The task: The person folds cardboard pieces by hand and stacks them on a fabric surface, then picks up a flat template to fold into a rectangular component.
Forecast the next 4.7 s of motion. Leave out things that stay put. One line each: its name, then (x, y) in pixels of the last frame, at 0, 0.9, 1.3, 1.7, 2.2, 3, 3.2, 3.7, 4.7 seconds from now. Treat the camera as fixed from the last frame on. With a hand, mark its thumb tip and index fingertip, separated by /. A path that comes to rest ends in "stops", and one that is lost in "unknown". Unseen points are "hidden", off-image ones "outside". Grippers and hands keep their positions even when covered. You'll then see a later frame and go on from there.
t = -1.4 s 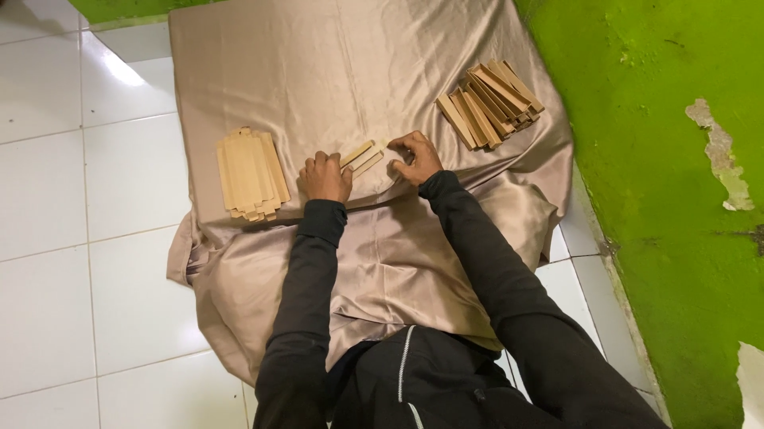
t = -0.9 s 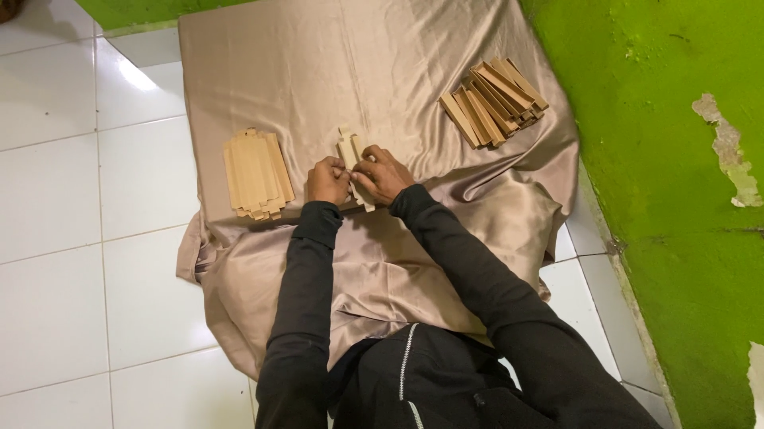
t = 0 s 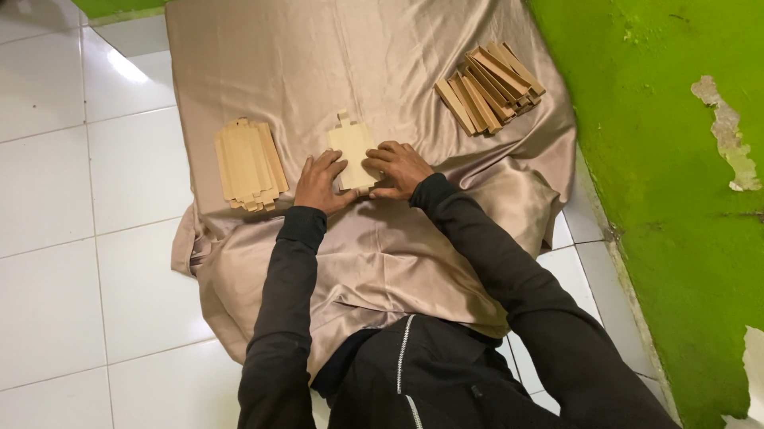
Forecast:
left hand: (356, 191)/(346, 163) (362, 175)/(346, 145) (361, 173)/(343, 135) (363, 175)/(339, 132) (365, 173)/(340, 131) (326, 135)/(321, 139) (324, 154)/(320, 159) (331, 152)/(334, 145) (329, 145)/(331, 145)
right hand: (370, 195)/(366, 164) (354, 160)/(352, 103) (346, 139)/(342, 111) (343, 122)/(342, 122) (350, 148)/(337, 137) (382, 152)/(382, 143) (391, 122)/(389, 121) (392, 137)/(384, 131) (381, 130)/(377, 128)

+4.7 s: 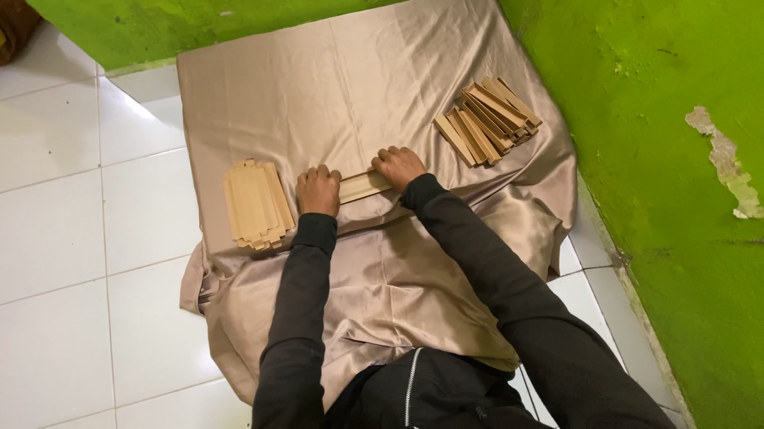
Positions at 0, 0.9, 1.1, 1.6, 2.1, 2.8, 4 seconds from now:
left hand: (332, 182)/(334, 182) (339, 199)/(326, 174) (345, 193)/(334, 178) (347, 188)/(342, 190) stops
right hand: (381, 165)/(378, 164) (384, 180)/(381, 173) (378, 172)/(380, 167) (377, 171)/(383, 164) (374, 180)/(379, 176) (381, 181)/(382, 158) (380, 181)/(381, 181)

